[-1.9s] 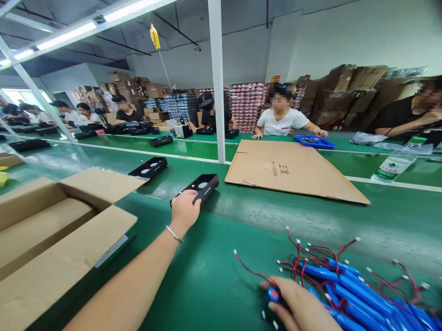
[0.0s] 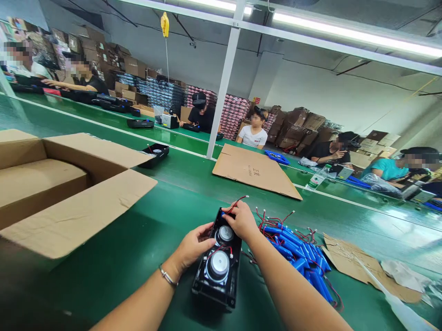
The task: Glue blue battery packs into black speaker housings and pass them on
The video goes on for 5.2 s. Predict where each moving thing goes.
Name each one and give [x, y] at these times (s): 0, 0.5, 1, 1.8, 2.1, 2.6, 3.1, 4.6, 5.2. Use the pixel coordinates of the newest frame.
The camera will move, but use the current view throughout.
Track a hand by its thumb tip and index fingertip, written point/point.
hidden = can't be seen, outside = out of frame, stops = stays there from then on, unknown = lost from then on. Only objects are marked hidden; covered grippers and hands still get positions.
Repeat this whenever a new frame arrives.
translucent glue squeeze bottle: [401, 308] hidden hidden [245, 201] [227, 198] [223, 199] [224, 200] [234, 203] [246, 203]

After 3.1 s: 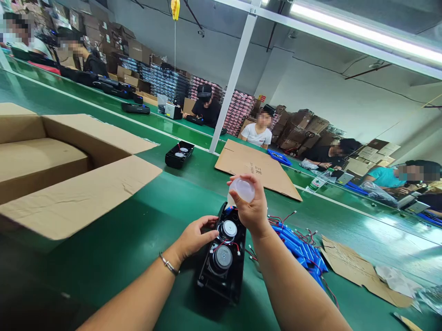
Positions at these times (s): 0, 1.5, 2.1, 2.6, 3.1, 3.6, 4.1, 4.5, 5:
black speaker housing: [224, 250] [222, 248] [228, 249] [235, 249] [242, 245] [259, 162] [267, 157] stops
black speaker housing: [180, 154] [180, 154] [180, 154] [180, 154] [180, 154] [180, 154] [220, 140] [230, 215] [283, 288]
blue battery pack with red wire: [229, 210] [229, 210] [229, 210] [229, 210] [229, 210] [261, 161] [265, 158] stops
translucent glue squeeze bottle: [240, 192] [247, 196] [259, 197] [407, 285] [393, 308] stops
left hand: [219, 232]/[219, 219] [216, 229]/[215, 219] [217, 229]/[215, 220] [215, 223]/[215, 220] [213, 220]/[211, 219] [209, 213]/[207, 217] [207, 215]/[205, 215] [197, 203]/[194, 199] [218, 234]/[216, 217]
right hand: [230, 192]/[242, 179] [235, 197]/[247, 184] [248, 196]/[260, 184] [397, 281]/outside [219, 319]/[218, 275] [249, 178]/[253, 174] [211, 181]/[213, 177] [224, 262]/[222, 247] [269, 224]/[272, 223]

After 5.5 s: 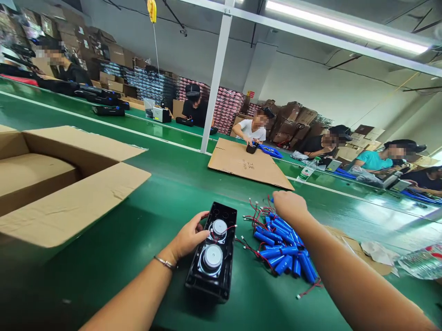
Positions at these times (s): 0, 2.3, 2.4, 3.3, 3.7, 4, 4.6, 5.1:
blue battery pack with red wire: [274, 199] [216, 209] stops
translucent glue squeeze bottle: hidden hidden [343, 221] [235, 202] [226, 202] [225, 201] [228, 205] [232, 204]

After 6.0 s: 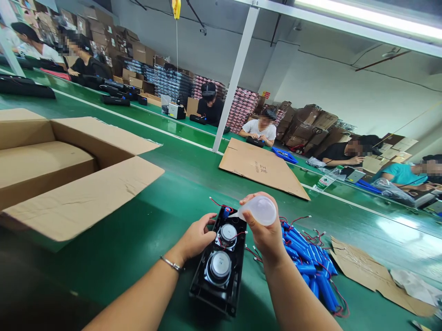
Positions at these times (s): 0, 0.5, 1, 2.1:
black speaker housing: [220, 259] [221, 258] [221, 258] [258, 149]
translucent glue squeeze bottle: [259, 211] [380, 243] [385, 291] [385, 291]
left hand: [213, 234]/[218, 216] [216, 233]/[218, 217] [217, 233]/[219, 218] [213, 213]/[211, 213]
right hand: [243, 212]/[255, 196] [363, 235]/[395, 234] [341, 271]/[348, 249] [250, 201]/[246, 189]

